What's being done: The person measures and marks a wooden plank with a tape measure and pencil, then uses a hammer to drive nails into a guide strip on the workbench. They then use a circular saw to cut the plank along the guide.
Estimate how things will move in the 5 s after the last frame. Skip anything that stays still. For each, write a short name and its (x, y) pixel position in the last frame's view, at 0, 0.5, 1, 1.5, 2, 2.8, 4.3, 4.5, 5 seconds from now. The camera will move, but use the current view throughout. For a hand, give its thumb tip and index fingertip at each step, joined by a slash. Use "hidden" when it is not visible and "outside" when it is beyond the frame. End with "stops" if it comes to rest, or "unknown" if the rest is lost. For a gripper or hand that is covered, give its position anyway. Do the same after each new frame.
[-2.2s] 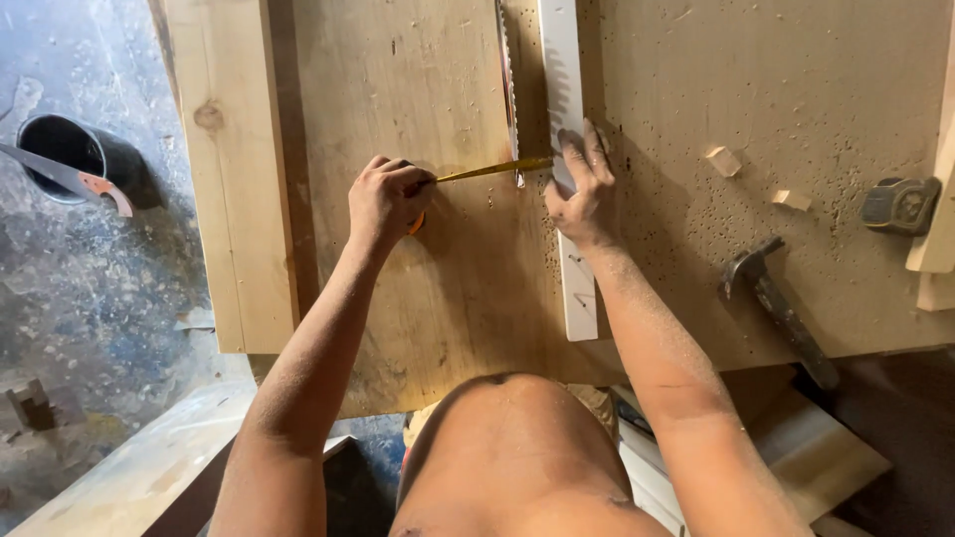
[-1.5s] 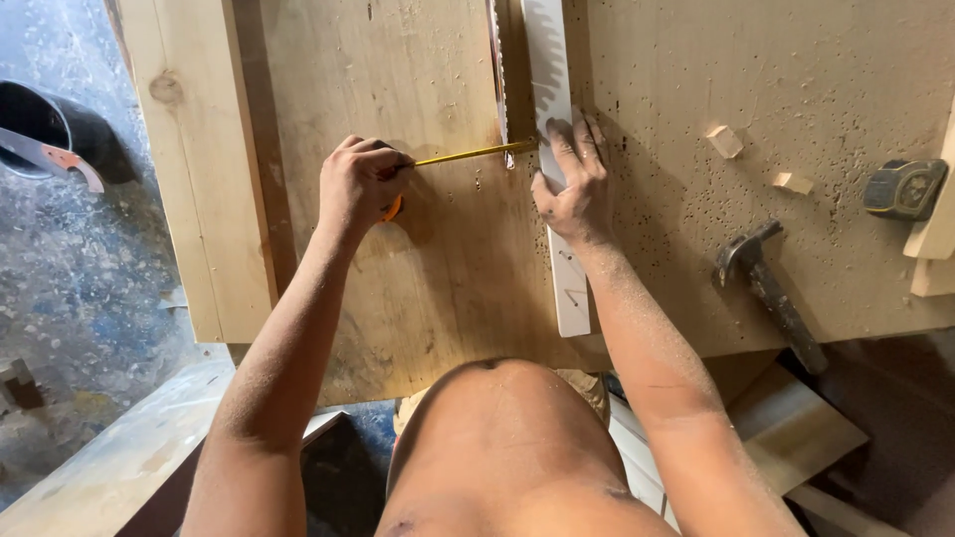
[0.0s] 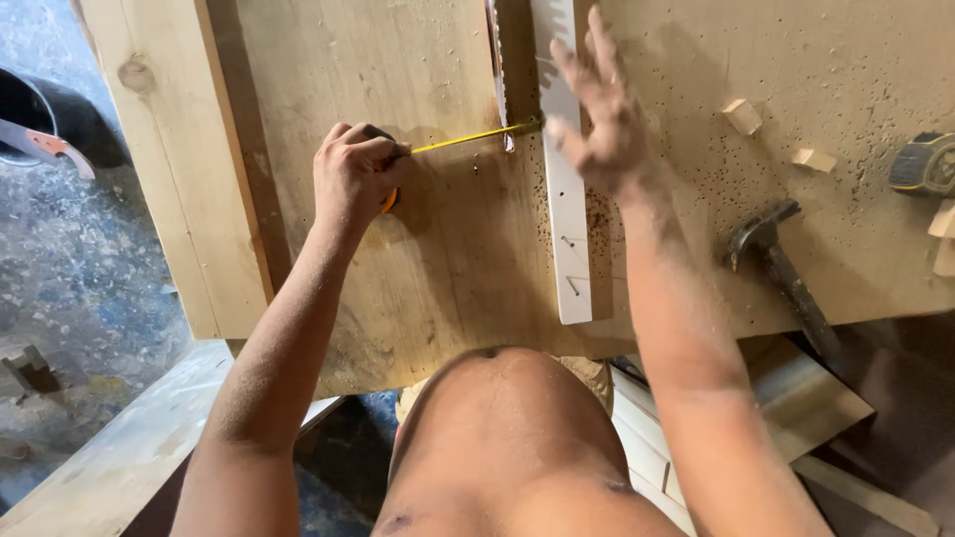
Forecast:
orange tape measure: (384, 179) (384, 181) (365, 185) outside outside hidden outside stops
claw hammer: (785, 272) (785, 272) (785, 272) (785, 272) (785, 272) (785, 272) outside outside outside
left hand: (406, 154)/(402, 160) (404, 156)/(401, 162) (368, 130)/(368, 134) outside outside outside outside outside outside
right hand: (554, 112)/(558, 33) (548, 73)/(549, 3) (558, 70)/outside (533, 93)/outside (527, 73)/outside (529, 60)/outside outside outside outside

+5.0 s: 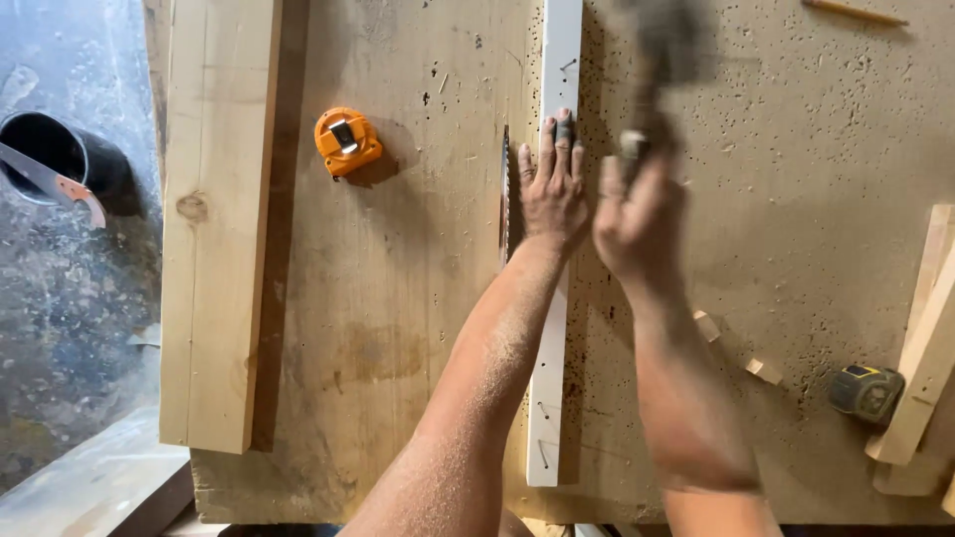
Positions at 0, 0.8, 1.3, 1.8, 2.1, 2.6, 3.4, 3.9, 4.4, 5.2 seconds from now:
claw hammer: (651, 97) (590, 101) (610, 95) (705, 374) (689, 501) outside (593, 520) outside outside (599, 536)
left hand: (561, 177)/(575, 130) (583, 157)/(576, 123) (569, 168)/(577, 129) (608, 184)/(600, 121) (522, 453)/(513, 379) (528, 483)/(538, 439) (534, 488)/(533, 430) (536, 488)/(505, 420) (529, 480)/(497, 427) (538, 481)/(498, 425)
right hand: (614, 160)/(632, 121) (603, 154)/(617, 103) (601, 161)/(615, 115) (671, 412)/(683, 387) (651, 511)/(668, 484) outside/(651, 527) (579, 521)/(574, 507) outside/(614, 528) outside/(613, 519) (597, 535)/(602, 496)

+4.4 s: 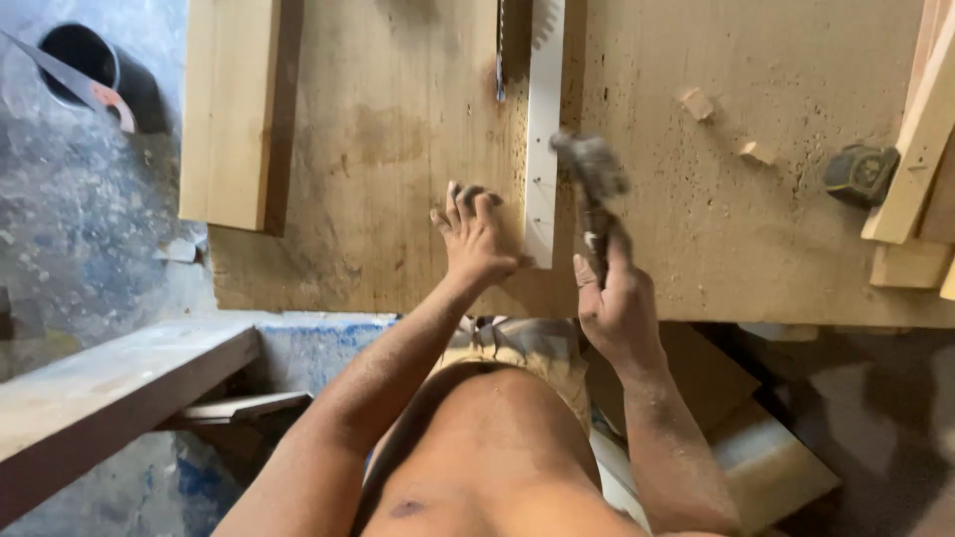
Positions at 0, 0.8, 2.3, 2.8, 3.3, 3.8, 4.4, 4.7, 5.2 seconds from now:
orange tape measure: outside outside outside outside outside (449, 134) (443, 162) (432, 136) (374, 94)
claw hammer: (595, 213) (577, 216) (635, 263) (583, 260) (694, 218) (696, 227) stops
left hand: (526, 263)/(495, 205) (534, 265)/(496, 205) (524, 260)/(489, 193) (529, 271)/(495, 204) outside (463, 143)/(444, 110) (453, 175)/(449, 91) (447, 149)/(447, 86) (398, 77)/(392, 70)
right hand: (582, 258)/(599, 216) (586, 266)/(592, 234) (603, 307)/(608, 299) (572, 291)/(588, 280) (675, 198)/(700, 191) (449, 145)/(454, 92) (444, 155)/(447, 125) (467, 111)/(455, 96) (523, 55)/(523, 55)

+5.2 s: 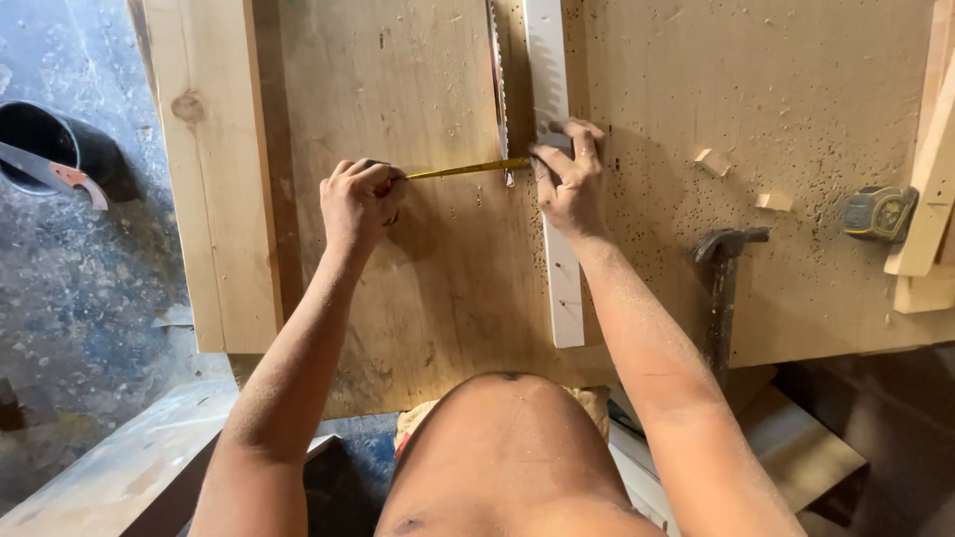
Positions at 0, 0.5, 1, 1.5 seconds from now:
orange tape measure: (379, 197) (378, 200) (324, 114) (352, 59)
left hand: (405, 187)/(399, 183) (404, 186)/(396, 184) (349, 75)/(345, 80) (377, 13)/(374, 5)
right hand: (534, 155)/(534, 154) (531, 151)/(535, 148) (551, 149)/(554, 117) (544, 143)/(556, 122)

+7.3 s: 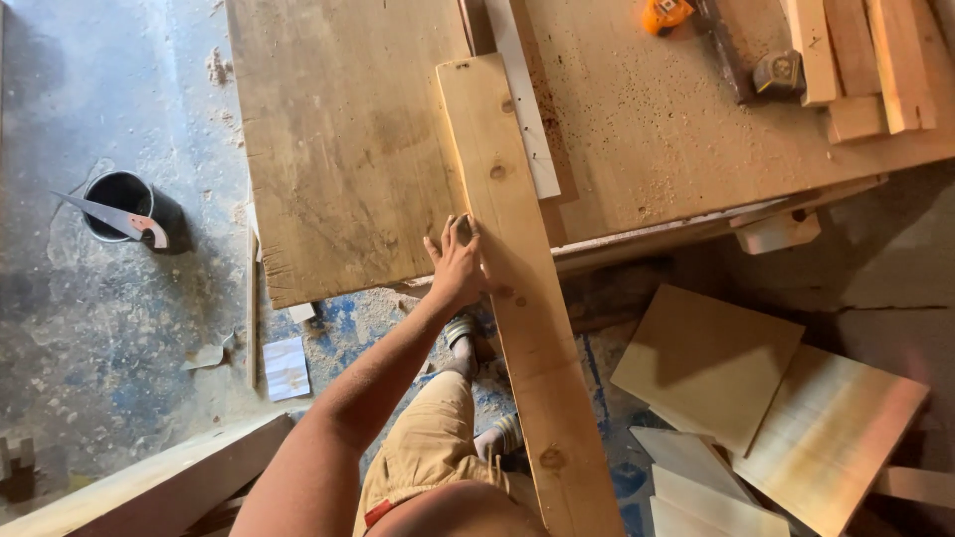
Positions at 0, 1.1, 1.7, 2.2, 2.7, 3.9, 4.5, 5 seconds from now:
wide wooden plank: (522, 291) (506, 243) (510, 220) (514, 204) (511, 191) (484, 126) (486, 129) (483, 101)
left hand: (511, 299)/(473, 219) (506, 281)/(468, 213) (501, 264)/(473, 201) (496, 227)/(466, 167) (479, 200)/(454, 154) (503, 241)/(467, 187) (503, 252)/(473, 193) (486, 219)/(467, 154)

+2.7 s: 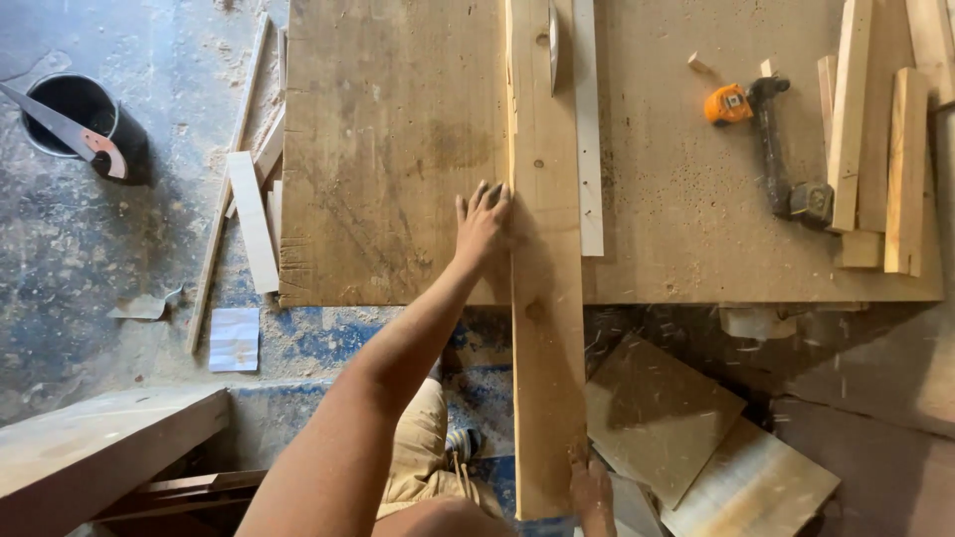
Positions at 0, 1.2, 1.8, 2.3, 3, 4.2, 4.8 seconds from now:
wide wooden plank: (546, 231) (547, 169) (552, 174) (552, 142) (550, 106) (549, 54) (545, 38)
left hand: (519, 237)/(506, 185) (539, 287)/(514, 223) (535, 296)/(519, 231) (520, 255)/(518, 187) (523, 254)/(528, 230) (522, 205)/(523, 182) (524, 184)/(523, 158)
right hand: (574, 439)/(575, 452) (573, 325)/(572, 335) (584, 366)/(568, 346) (585, 314)/(574, 301) (569, 247)/(569, 228) (577, 202)/(578, 173) (574, 183)/(577, 151)

